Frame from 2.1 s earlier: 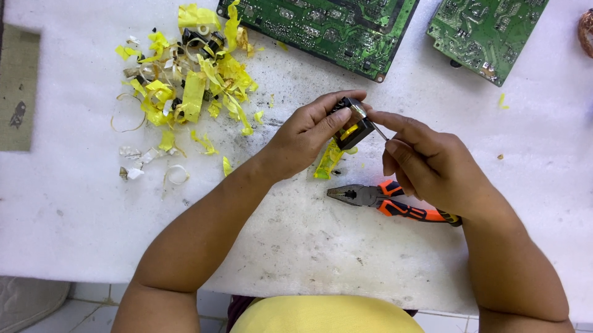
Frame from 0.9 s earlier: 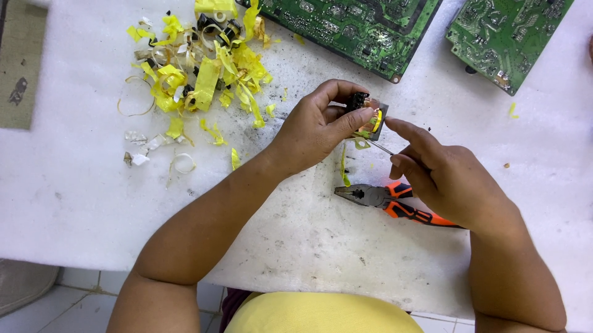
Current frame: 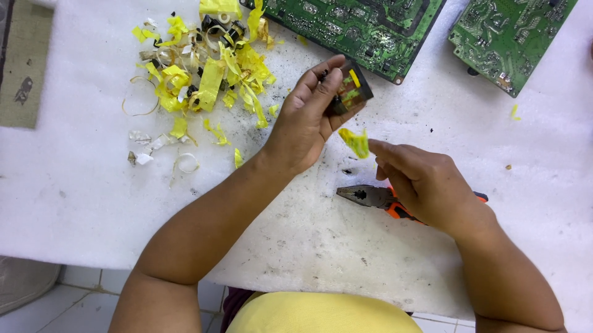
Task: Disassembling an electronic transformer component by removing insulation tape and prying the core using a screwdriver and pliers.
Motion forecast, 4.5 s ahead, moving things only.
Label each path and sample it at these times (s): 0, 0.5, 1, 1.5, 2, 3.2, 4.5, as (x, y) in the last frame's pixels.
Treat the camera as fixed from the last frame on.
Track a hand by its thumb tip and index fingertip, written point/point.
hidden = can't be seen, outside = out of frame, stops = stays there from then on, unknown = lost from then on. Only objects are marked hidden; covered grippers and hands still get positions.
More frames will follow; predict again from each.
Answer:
small black transformer: (348, 89) (366, 92) (381, 106) (378, 103) (382, 109) (362, 134) (327, 94)
screwdriver with black and yellow handle: (422, 170) (422, 161) (416, 163) (404, 172) (402, 173) (423, 179) (418, 153)
left hand: (335, 78)/(342, 62) (352, 96)/(362, 78) (368, 104)/(382, 101) (370, 108)/(381, 103) (383, 128)/(385, 84) (391, 151)/(380, 120) (302, 54)/(349, 80)
right hand: (388, 166)/(372, 146) (413, 150)/(415, 102) (409, 151)/(401, 111) (399, 149)/(400, 96) (401, 146)/(402, 107) (390, 166)/(379, 138) (395, 217)/(410, 187)

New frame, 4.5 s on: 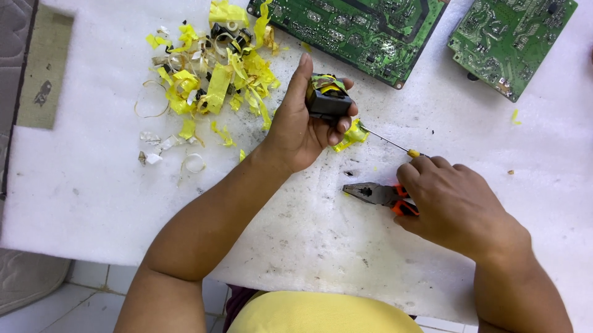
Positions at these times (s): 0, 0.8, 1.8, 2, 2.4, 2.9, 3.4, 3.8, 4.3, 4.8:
small black transformer: (328, 97) (335, 95) (343, 104) (345, 103) (337, 95) (339, 106) (339, 92) (338, 102) (342, 109) (346, 110)
screwdriver with black and yellow handle: (414, 154) (414, 154) (414, 154) (414, 154) (414, 154) (414, 154) (414, 154) (422, 144) (394, 164) (378, 175)
orange and black pliers: (401, 200) (405, 176) (395, 187) (395, 186) (390, 182) (392, 180) (371, 178) stops
left hand: (304, 59)/(350, 84) (321, 70)/(346, 76) (355, 104)/(356, 94) (355, 108)/(353, 91) (344, 101)/(342, 78) (345, 94)/(345, 99) (343, 88)/(347, 66) (328, 71)/(364, 82) (324, 79)/(362, 87) (327, 92)/(360, 89)
right hand: (396, 219)/(410, 189) (399, 189)/(393, 165) (385, 199)/(387, 188) (384, 197)/(382, 183) (373, 189)/(374, 175) (380, 188)/(374, 175) (386, 165)/(389, 146) (412, 145)/(417, 143) (393, 169)/(376, 141) (378, 177)/(361, 148)

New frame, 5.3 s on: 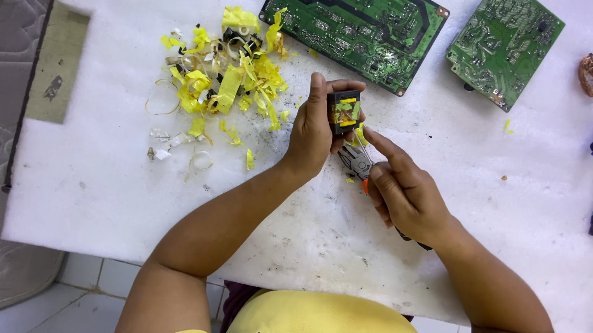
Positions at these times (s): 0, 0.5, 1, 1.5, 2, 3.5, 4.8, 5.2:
small black transformer: (345, 111) (346, 107) (348, 102) (334, 110) (338, 110) (347, 87) (356, 89) (354, 95)
screwdriver with black and yellow handle: (378, 179) (371, 173) (357, 161) (345, 165) (339, 163) (406, 142) (384, 147) (377, 153)
left hand: (316, 77)/(363, 87) (323, 81)/(362, 81) (324, 79)/(362, 80) (323, 70)/(347, 90) (320, 76)/(348, 90) (339, 69)/(346, 77) (352, 97)/(358, 87) (354, 94)/(360, 93)
right hand: (379, 170)/(368, 131) (369, 160)/(359, 115) (364, 152)/(360, 111) (358, 155)/(353, 110) (349, 154)/(356, 106) (405, 131)/(386, 110) (383, 139)/(382, 99) (376, 147)/(375, 112)

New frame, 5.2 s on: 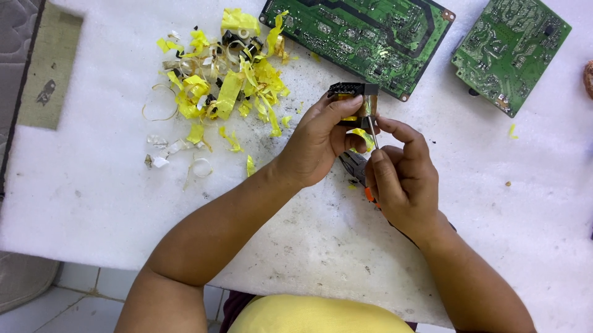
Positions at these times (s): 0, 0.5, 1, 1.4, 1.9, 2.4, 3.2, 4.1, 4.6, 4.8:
screwdriver with black and yellow handle: (383, 168) (387, 175) (392, 171) (388, 165) (393, 175) (394, 176) stops
left hand: (358, 102)/(363, 101) (366, 115)/(371, 86) (362, 105)/(367, 93) (361, 100)/(368, 100) (355, 94)/(371, 102) (357, 99)/(376, 101) (362, 104)/(378, 108) stops
right hand: (379, 157)/(379, 122) (386, 155)/(391, 104) (388, 151)/(382, 106) (386, 147)/(383, 108) (388, 155)/(379, 108) (389, 154)/(381, 114) (392, 159)/(387, 118) (391, 160)/(384, 120) stops

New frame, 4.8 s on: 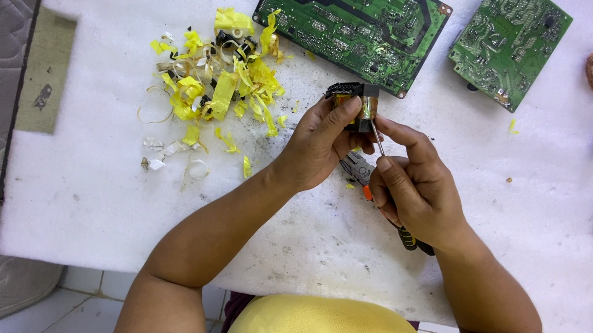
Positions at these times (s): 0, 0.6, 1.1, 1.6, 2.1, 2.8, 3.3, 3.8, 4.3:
small black transformer: (357, 105) (356, 107) (359, 108) (361, 111) stops
left hand: (353, 102)/(369, 109) (353, 103)/(367, 110) (353, 105)/(370, 112) (353, 104)/(374, 119) (354, 105)/(374, 119) (361, 110)/(372, 119) (367, 120)/(374, 122) (353, 108)/(369, 120) (356, 111)/(370, 118)

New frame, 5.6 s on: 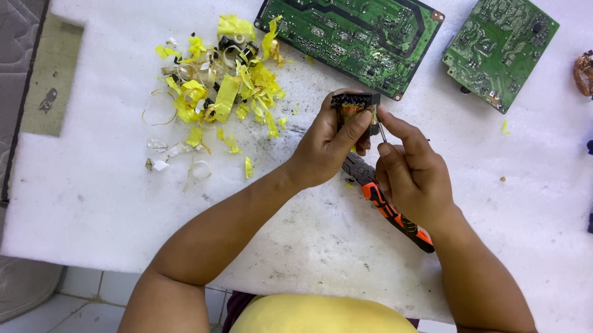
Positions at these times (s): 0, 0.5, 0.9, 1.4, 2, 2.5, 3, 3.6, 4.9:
screwdriver with black and yellow handle: (393, 167) (402, 173) (398, 174) (381, 178) (397, 176) (396, 177) (399, 178) (394, 178) (387, 167)
left hand: (365, 117)/(368, 101) (362, 117)/(372, 118) (367, 127)/(368, 103) (359, 128)/(354, 106) (349, 112)/(365, 116) (363, 120)/(363, 102) (365, 122)/(375, 121) (374, 128)/(374, 139) (361, 123)/(354, 85)
right hand: (386, 149)/(381, 113) (395, 149)/(381, 115) (388, 156)/(391, 106) (382, 151)/(384, 112) (387, 155)/(381, 108) (384, 160)/(379, 117) stops

